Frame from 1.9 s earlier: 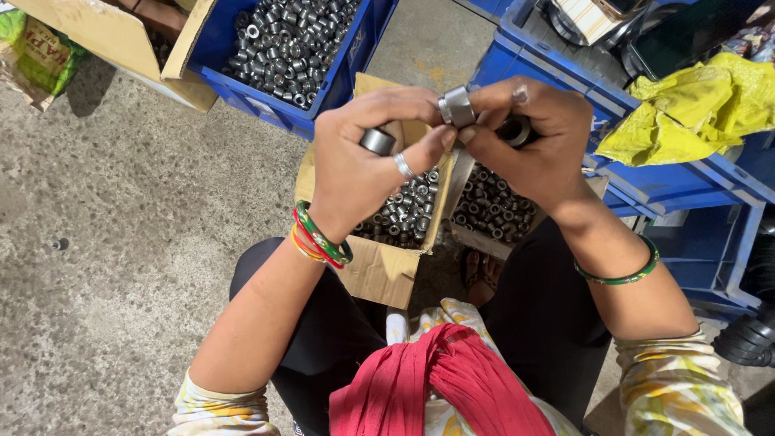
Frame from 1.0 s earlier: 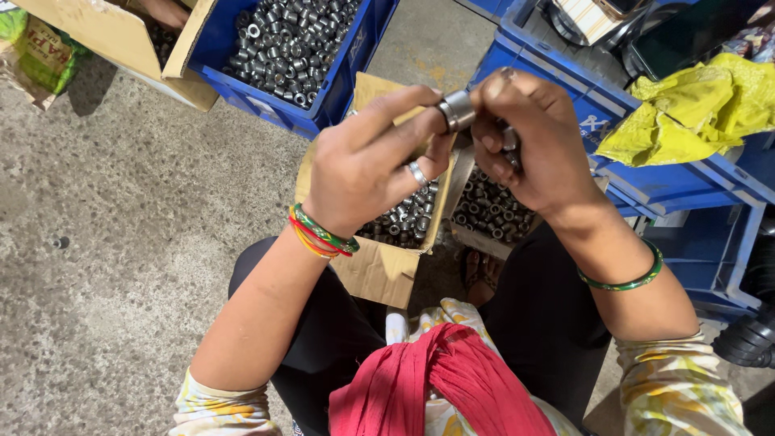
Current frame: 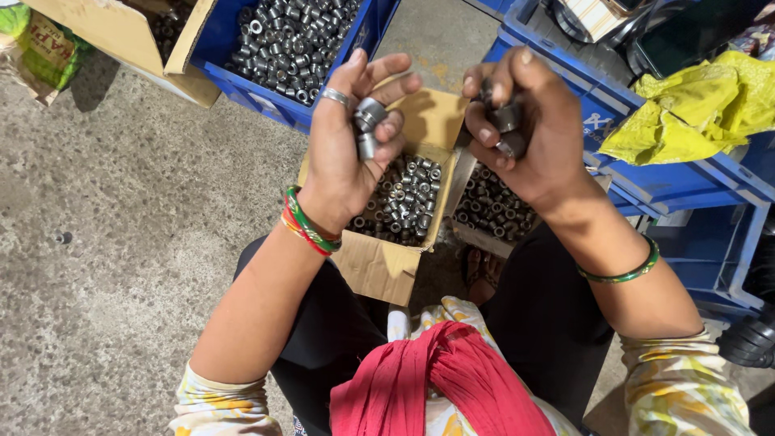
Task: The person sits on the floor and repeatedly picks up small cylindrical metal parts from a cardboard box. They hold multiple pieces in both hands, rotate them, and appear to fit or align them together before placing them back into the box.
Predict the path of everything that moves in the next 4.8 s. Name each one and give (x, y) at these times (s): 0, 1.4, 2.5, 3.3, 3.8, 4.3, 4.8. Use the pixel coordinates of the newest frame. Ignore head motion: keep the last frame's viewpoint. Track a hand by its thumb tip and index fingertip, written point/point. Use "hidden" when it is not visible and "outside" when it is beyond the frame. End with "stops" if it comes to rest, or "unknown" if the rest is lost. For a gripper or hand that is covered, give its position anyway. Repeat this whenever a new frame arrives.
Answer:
stepped cylindrical steel bushing: (369, 114) (445, 86) (448, 89) (448, 89) (448, 85) (447, 91) (476, 106)
handful of steel bushings: (507, 127) (499, 108) (508, 116) (500, 130) (503, 117) (498, 141) (471, 142)
left hand: (353, 51)/(403, 61) (430, 107)/(434, 74) (431, 104)/(445, 86) (439, 123)/(434, 60) (433, 110)/(442, 74) (435, 122)/(439, 69) (432, 101)/(434, 51)
right hand: (530, 52)/(500, 93) (456, 102)/(447, 99) (466, 101)/(453, 100) (471, 89)/(449, 100) (469, 95)/(449, 96) (488, 77)/(455, 95) (492, 62)/(456, 112)

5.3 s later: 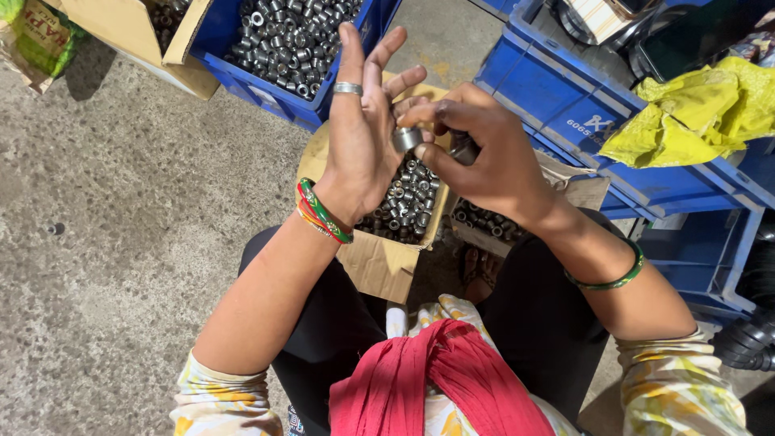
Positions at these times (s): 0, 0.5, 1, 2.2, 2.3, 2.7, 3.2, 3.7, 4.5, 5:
stepped cylindrical steel bushing: (407, 138) (456, 78) (458, 77) (448, 85) (450, 85) (464, 92) (457, 94) (463, 87) (465, 87) (459, 91)
handful of steel bushings: (464, 147) (510, 97) (504, 115) (505, 106) (505, 107) (507, 140) (519, 121) (508, 140) (513, 140) (520, 106)
left hand: (333, 30)/(400, 31) (427, 82)/(447, 86) (446, 101)/(444, 80) (425, 83)/(443, 89) (433, 87)/(445, 88) (455, 124)/(449, 94) (431, 89)/(448, 98) (446, 119)/(448, 90) (452, 117)/(453, 91) (438, 89)/(454, 96)
right hand: (418, 147)/(409, 122) (465, 94)/(471, 89) (477, 86)/(470, 90) (464, 97)/(462, 94) (471, 98)/(464, 98) (491, 91)/(478, 98) (475, 103)/(477, 94) (487, 90)/(470, 92) (489, 88)/(475, 97) (479, 97)/(471, 94)

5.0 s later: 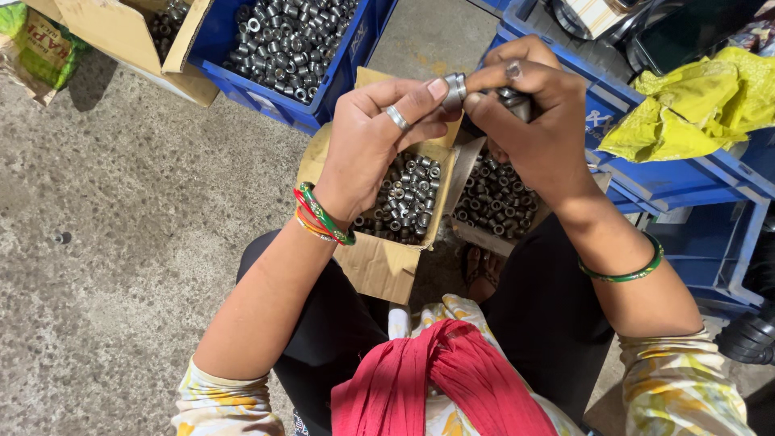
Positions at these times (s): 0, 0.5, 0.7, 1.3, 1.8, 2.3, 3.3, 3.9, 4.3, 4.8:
handful of steel bushings: (515, 104) (512, 120) (510, 134) (514, 118) (517, 107) (513, 112) (489, 138) (496, 120) (511, 110) (512, 124)
left hand: (432, 90)/(449, 96) (449, 121)/(443, 98) (454, 116)/(450, 95) (440, 90)/(453, 102) (446, 112)/(452, 97) (443, 107)/(451, 100) (452, 121)/(453, 79) (431, 98)/(442, 54) (418, 75)/(457, 95) (425, 77)/(461, 116)
right hand: (474, 97)/(465, 94) (481, 95)/(475, 99) (484, 92)/(475, 98) (470, 107)/(471, 95) (479, 97)/(474, 106) (471, 102)/(470, 98) (474, 91)/(446, 107) (481, 95)/(472, 93) (457, 119)/(487, 63) (460, 123)/(490, 92)

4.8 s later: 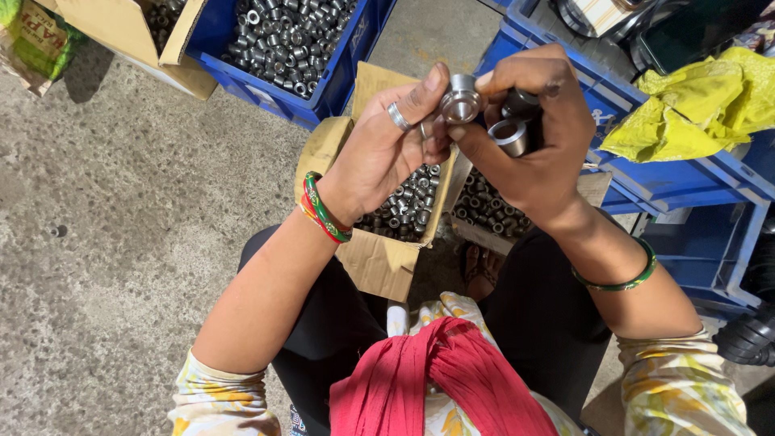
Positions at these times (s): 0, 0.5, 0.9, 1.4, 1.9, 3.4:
stepped cylindrical steel bushing: (460, 102) (458, 108) (473, 102) (490, 86) (482, 88) (463, 99)
handful of steel bushings: (515, 122) (510, 133) (516, 125) (526, 101) (524, 103) (518, 122)
left hand: (427, 73)/(463, 113) (431, 69)/(462, 118) (435, 81)/(466, 119) (445, 95)/(476, 92) (437, 79)/(481, 93) (428, 90)/(447, 52)
right hand: (462, 121)/(493, 90) (453, 129)/(490, 102) (452, 115)/(493, 82) (462, 106)/(512, 75) (463, 115)/(507, 92) (449, 119)/(493, 90)

